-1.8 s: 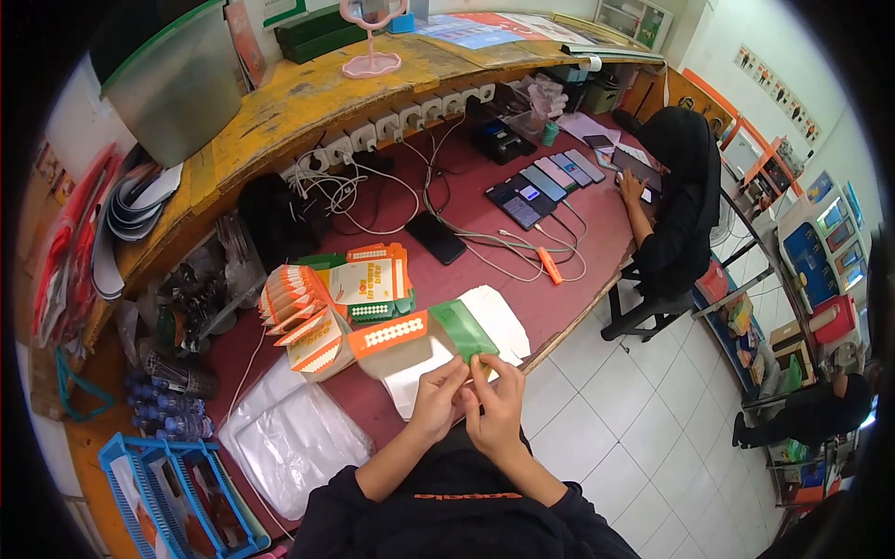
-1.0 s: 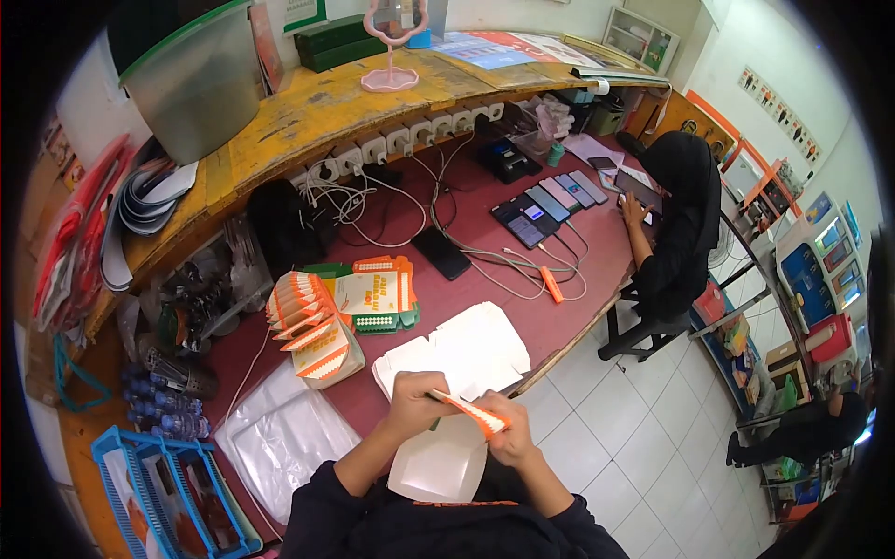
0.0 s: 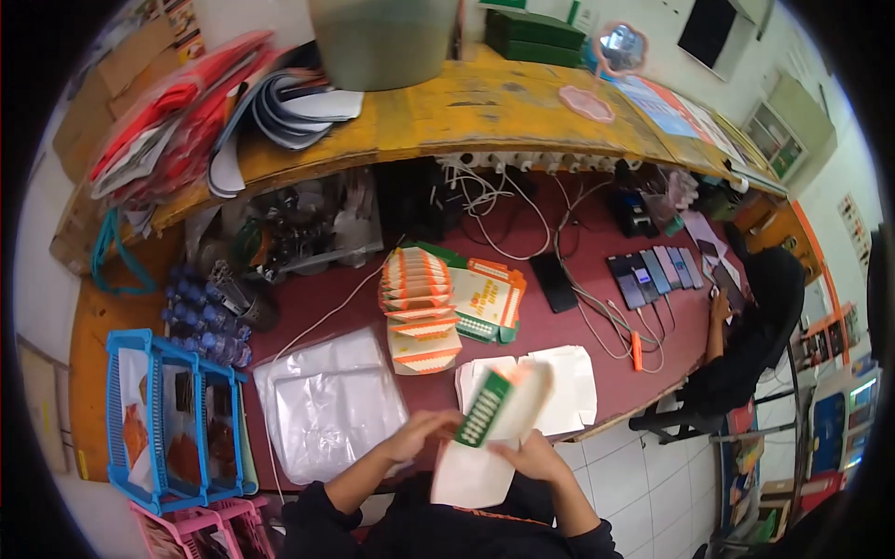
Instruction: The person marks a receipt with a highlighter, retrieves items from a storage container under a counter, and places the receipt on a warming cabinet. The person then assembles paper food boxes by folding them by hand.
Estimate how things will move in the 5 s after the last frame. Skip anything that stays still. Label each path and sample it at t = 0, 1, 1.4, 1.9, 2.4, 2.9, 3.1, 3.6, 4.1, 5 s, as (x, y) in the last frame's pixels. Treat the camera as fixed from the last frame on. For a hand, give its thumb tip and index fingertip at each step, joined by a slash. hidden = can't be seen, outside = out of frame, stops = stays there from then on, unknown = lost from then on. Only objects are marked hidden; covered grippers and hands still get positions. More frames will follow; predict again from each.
orange, green and yellow paper food box: (485, 435) (413, 342) (444, 361) stops
orange, green and yellow paper food box: (551, 391) (551, 391) (532, 392) (558, 386) (560, 429) (563, 420) (559, 407) (567, 412) (552, 423) (559, 416)
left hand: (447, 414)/(465, 421) (397, 342)/(366, 315) (495, 435)/(502, 416) (563, 416)/(570, 402) (570, 427)/(561, 423) (574, 443)/(579, 429) (579, 444)/(585, 422) (583, 441)/(588, 411) (575, 429)/(576, 416) (572, 440)/(577, 430)
right hand: (492, 452)/(488, 421) (435, 335)/(453, 298) (569, 410)/(604, 402) (566, 430)/(580, 404) (595, 440)/(602, 436) (592, 446)/(599, 440) (572, 457)/(584, 445) (620, 427)/(624, 418) (606, 433)/(610, 433) (600, 446)/(606, 439)

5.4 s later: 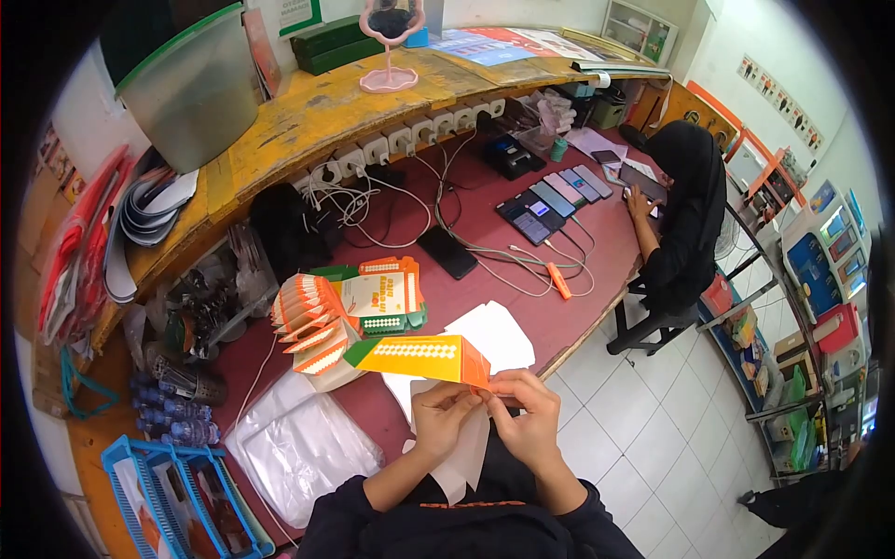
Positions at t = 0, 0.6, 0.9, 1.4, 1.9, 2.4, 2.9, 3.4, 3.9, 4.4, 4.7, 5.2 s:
orange, green and yellow paper food box: (441, 377) (437, 379) (439, 354) (448, 332) (419, 393) (426, 362) (412, 339) (492, 381) (472, 418) (449, 404) (461, 377) (429, 357)
left hand: (475, 398)/(475, 387) (477, 395)/(472, 369) (438, 361)/(434, 346) (498, 399)/(493, 390) (496, 403)/(502, 390) (500, 395)/(504, 384) (489, 382)/(495, 369) (459, 358)/(480, 350) (485, 392)/(484, 391) (478, 393)/(474, 377) (451, 369)/(460, 357) (473, 375)/(456, 359)
right hand: (490, 395)/(493, 387) (492, 416)/(485, 399) (465, 429)/(493, 378) (517, 386)/(519, 388) (516, 388)/(514, 384) (519, 390)/(521, 385) (493, 411)/(493, 378) (530, 381)/(535, 375) (503, 392)/(505, 389) (495, 400)/(500, 385) (476, 405)/(470, 375) (510, 384)/(514, 377)

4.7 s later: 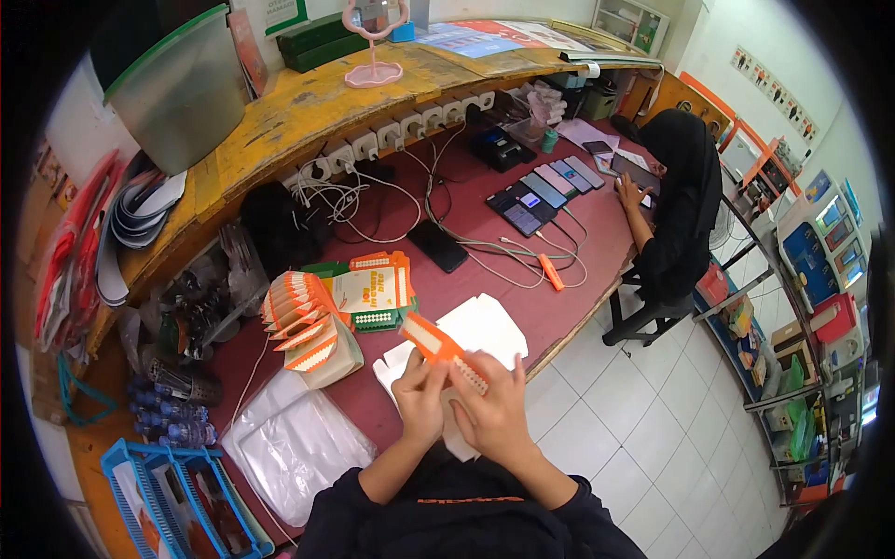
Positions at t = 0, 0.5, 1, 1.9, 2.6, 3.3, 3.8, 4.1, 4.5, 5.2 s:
orange, green and yellow paper food box: (447, 370) (415, 350) (422, 399) (415, 386) (412, 379) (407, 361) (436, 358) (439, 396) (426, 367) (417, 347)
left hand: (438, 362)/(447, 350) (460, 368)/(444, 352) unknown
right hand: (464, 398)/(456, 367) (498, 376)/(502, 369) (493, 383)/(497, 382) (490, 382)/(492, 378) (491, 381)/(495, 378) (483, 389)/(485, 378) (476, 386)/(484, 352) (500, 376)/(500, 362) (491, 371)/(497, 371) (469, 402)/(471, 373)

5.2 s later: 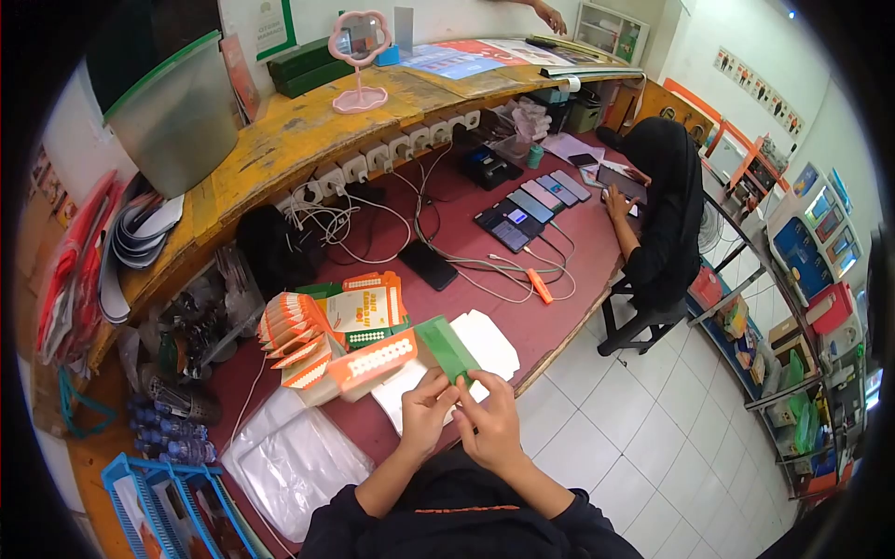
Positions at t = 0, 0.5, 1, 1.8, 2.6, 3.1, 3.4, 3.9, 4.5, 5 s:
orange, green and yellow paper food box: (406, 361) (475, 383) (453, 458) (393, 423) (336, 375) (327, 378) stops
orange, green and yellow paper food box: (478, 349) (478, 349) (478, 349) (478, 349) (478, 349) (394, 357) (408, 338) (418, 327) (428, 358) (644, 214)
left hand: (454, 386)/(461, 373) (475, 453)/(476, 440) (449, 431)/(427, 431) (360, 423)/(379, 428) (297, 381)/(267, 360) (432, 425)/(427, 409) (453, 402)/(449, 388) (449, 380)/(434, 368) (456, 401)/(453, 384) (507, 354)/(508, 345)
right hand: (458, 412)/(458, 384) (482, 385)/(494, 378) (474, 418)/(476, 423) (409, 434)/(399, 403) (333, 346)/(337, 326) (488, 366)/(515, 343) (485, 368)/(486, 353) (485, 373)/(487, 368) (469, 392)/(474, 389) (499, 369)/(508, 350)

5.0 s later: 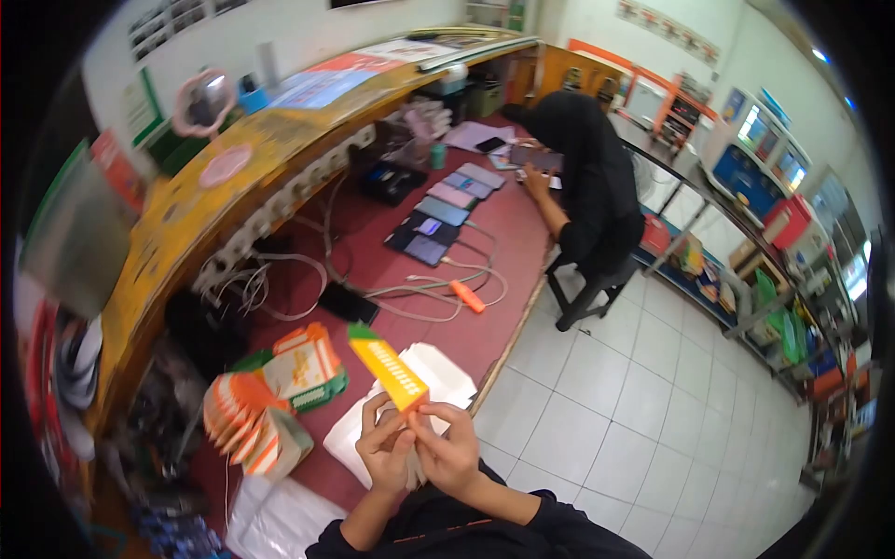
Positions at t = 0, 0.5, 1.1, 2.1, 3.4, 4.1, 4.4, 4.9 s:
orange, green and yellow paper food box: (396, 382) (483, 373) (465, 410) (408, 437) (377, 448) (337, 429) (347, 441) (339, 444)
left hand: (410, 423)/(409, 413) (530, 406)/(532, 387) (510, 443)/(504, 431) (438, 453)/(439, 444) (417, 460)/(413, 449) (441, 470)/(430, 457) (417, 451)/(422, 445) (427, 467)/(437, 460)
right hand: (412, 433)/(412, 416) (536, 385)/(534, 383) (531, 413)/(529, 422) (447, 449)/(448, 441) (425, 477)/(416, 464) (441, 446)/(441, 444) (437, 452)/(441, 448) (437, 463)/(441, 462)

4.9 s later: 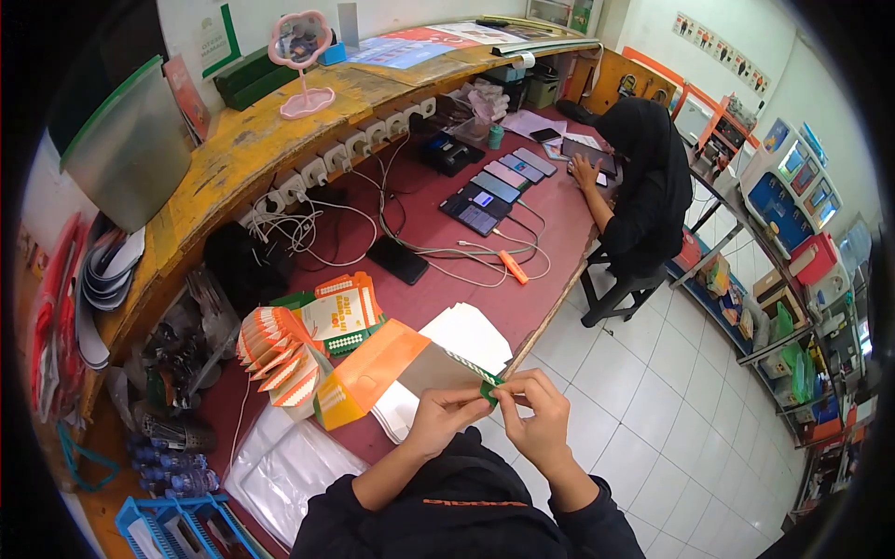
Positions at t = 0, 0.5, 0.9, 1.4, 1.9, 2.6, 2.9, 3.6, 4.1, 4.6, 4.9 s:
orange, green and yellow paper food box: (396, 370) (440, 363) (460, 405) (447, 409) (437, 394) (430, 362) (425, 362) (418, 356) (421, 361) (412, 348) (414, 352)
left hand: (483, 400)/(493, 394) (435, 359)/(453, 350) (472, 378)/(472, 360) (470, 389)/(465, 385) (470, 392)/(467, 374) (464, 369)/(464, 352) (467, 373)/(464, 356) (468, 374)/(469, 362) (424, 345)/(422, 339) (446, 352)/(443, 351) (457, 363)/(453, 351)
right hand: (499, 392)/(504, 390) (490, 404)/(484, 380) (493, 373)/(492, 361) (488, 381)/(492, 380) (480, 393)/(485, 380) (511, 369)/(514, 359) (510, 376)/(514, 373) (477, 398)/(486, 374) (448, 403)/(464, 356) (456, 383)/(454, 358) (481, 371)/(487, 361)

